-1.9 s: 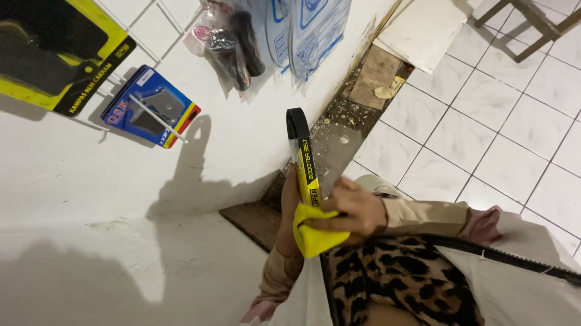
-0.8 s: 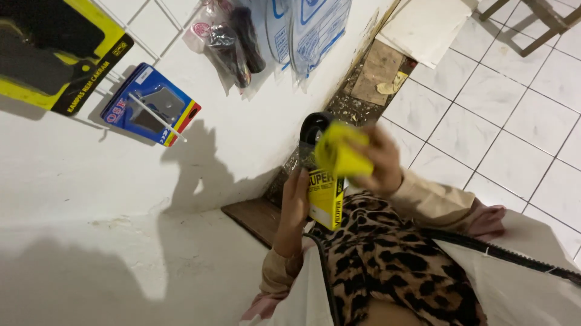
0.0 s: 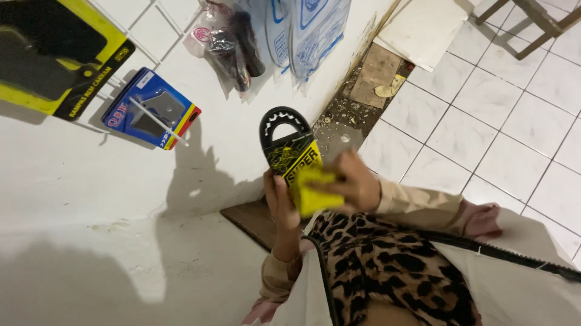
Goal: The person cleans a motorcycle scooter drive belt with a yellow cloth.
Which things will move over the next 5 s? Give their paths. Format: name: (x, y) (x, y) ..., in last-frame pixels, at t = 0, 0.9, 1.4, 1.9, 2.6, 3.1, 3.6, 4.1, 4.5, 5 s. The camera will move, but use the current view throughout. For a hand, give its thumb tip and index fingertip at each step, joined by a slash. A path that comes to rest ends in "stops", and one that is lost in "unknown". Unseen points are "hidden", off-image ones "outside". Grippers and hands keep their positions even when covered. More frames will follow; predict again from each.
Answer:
black scooter belt in yellow sleeve: (295, 159) (311, 166) (315, 165) (318, 155) (324, 161) (325, 163) (322, 171) (314, 153) (321, 165) (322, 153)
yellow cloth: (316, 190) (320, 139) (311, 152) (303, 175) (331, 106) (331, 114) (319, 141) (311, 176) (326, 129) (307, 170)
left hand: (277, 178)/(284, 166) (303, 180)/(298, 167) (324, 183)/(312, 171) (324, 189)/(312, 171) (328, 181)/(320, 171) (329, 183)/(319, 170) (330, 182)/(320, 170) (316, 188)/(296, 170) (326, 185)/(316, 169) (324, 190)/(315, 172)
right hand: (324, 206)/(308, 184) (323, 156)/(325, 127) (311, 163)/(309, 143) (307, 190)/(297, 169) (330, 126)/(335, 94) (331, 130)/(335, 97) (323, 152)/(331, 117) (308, 192)/(310, 168) (332, 146)/(334, 117) (311, 183)/(308, 157)

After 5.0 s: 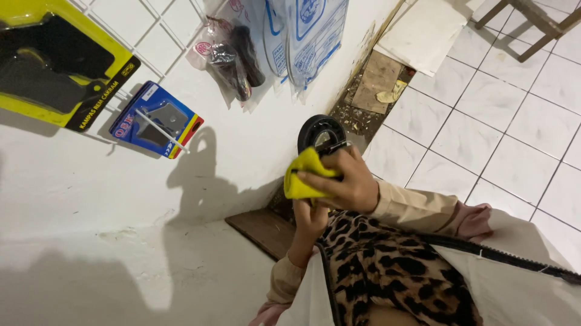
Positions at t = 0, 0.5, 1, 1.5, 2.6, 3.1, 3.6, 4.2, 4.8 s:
black scooter belt in yellow sleeve: (322, 158) (323, 170) (325, 168) (310, 164) (306, 161) (307, 163) (312, 167) (301, 158) (315, 163)
yellow cloth: (308, 176) (328, 138) (333, 123) (320, 120) (324, 121) (296, 157) (314, 108) (291, 169) (309, 134)
left hand: (325, 195)/(316, 178) (322, 194)/(306, 174) (322, 191)/(315, 173) (307, 190)/(299, 167) (313, 194)/(306, 179) (324, 202)/(306, 183) (300, 193)/(303, 179) (301, 194)/(300, 176) (294, 188)/(314, 178)
right hand: (311, 189)/(308, 163) (326, 167)/(319, 150) (336, 144)/(334, 111) (323, 139)/(324, 102) (332, 134)/(329, 103) (305, 192)/(295, 163) (321, 127)/(325, 95) (304, 183)/(297, 155) (320, 147)/(317, 112)

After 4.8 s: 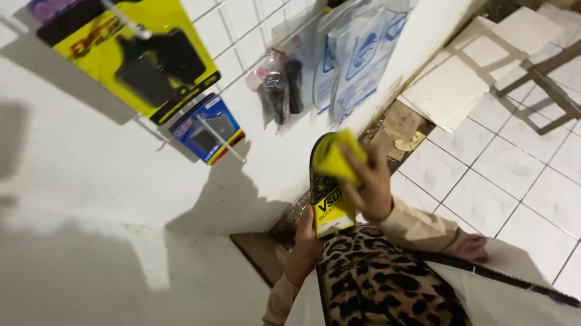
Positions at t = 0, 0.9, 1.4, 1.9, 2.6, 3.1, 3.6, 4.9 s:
black scooter belt in yellow sleeve: (331, 187) (322, 192) (325, 187) (317, 180) (321, 187) (304, 181) (297, 182) (284, 175)
yellow cloth: (339, 157) (320, 167) (342, 139) (323, 189) (344, 155) (333, 180) (315, 229) (315, 224)
left hand: (308, 207)/(329, 201) (300, 207)/(317, 194) (304, 209)/(320, 198) (329, 219)/(325, 204) (315, 216)/(322, 202) (325, 222)/(315, 201) (321, 222)/(299, 197) (304, 213)/(302, 195)
right hand: (346, 170)/(350, 139) (320, 201)/(316, 172) (345, 159)/(351, 131) (325, 215)/(325, 180) (344, 171)/(351, 144) (339, 199)/(339, 169) (319, 246)/(311, 225) (324, 238)/(314, 215)

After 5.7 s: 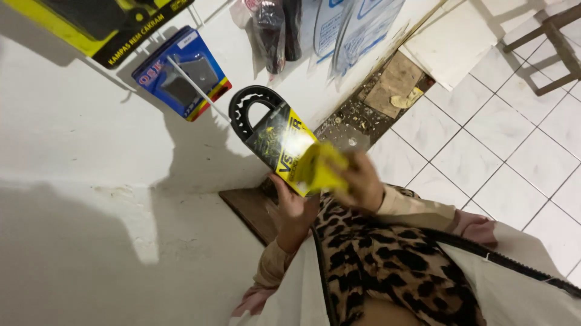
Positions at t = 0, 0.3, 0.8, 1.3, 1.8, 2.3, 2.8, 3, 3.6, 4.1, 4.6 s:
black scooter belt in yellow sleeve: (281, 142) (280, 145) (281, 143) (307, 144) (324, 151) (324, 150) (331, 160) (338, 168) (353, 185) stops
yellow cloth: (323, 168) (319, 182) (333, 151) (325, 179) (333, 149) (326, 184) (346, 162) (372, 107) (336, 140) (330, 145) (351, 129)
left hand: (272, 179)/(300, 161) (272, 180)/(297, 162) (316, 189)/(290, 164) (302, 169)/(306, 142) (314, 169)/(315, 149) (319, 184)/(313, 148) (329, 185)/(319, 152) (336, 192)/(327, 157) (345, 209)/(345, 175) stops
right hand: (332, 187)/(328, 157) (324, 199)/(320, 172) (341, 168)/(339, 137) (333, 202)/(322, 172) (343, 174)/(335, 137) (334, 207)/(324, 175) (353, 191)/(350, 153) (379, 118)/(377, 81) (358, 158)/(352, 140) (353, 160)/(342, 146) (376, 121)/(352, 124)

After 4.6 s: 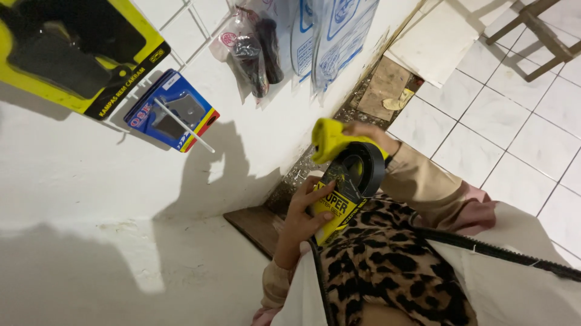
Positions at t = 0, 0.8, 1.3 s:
yellow cloth: (332, 140) (365, 145) (353, 125)
left hand: (336, 217)/(334, 184) (328, 201)/(323, 175) (328, 205)/(327, 178)
right hand: (354, 130)/(332, 135) (380, 154)/(359, 135) (359, 122)/(339, 121)

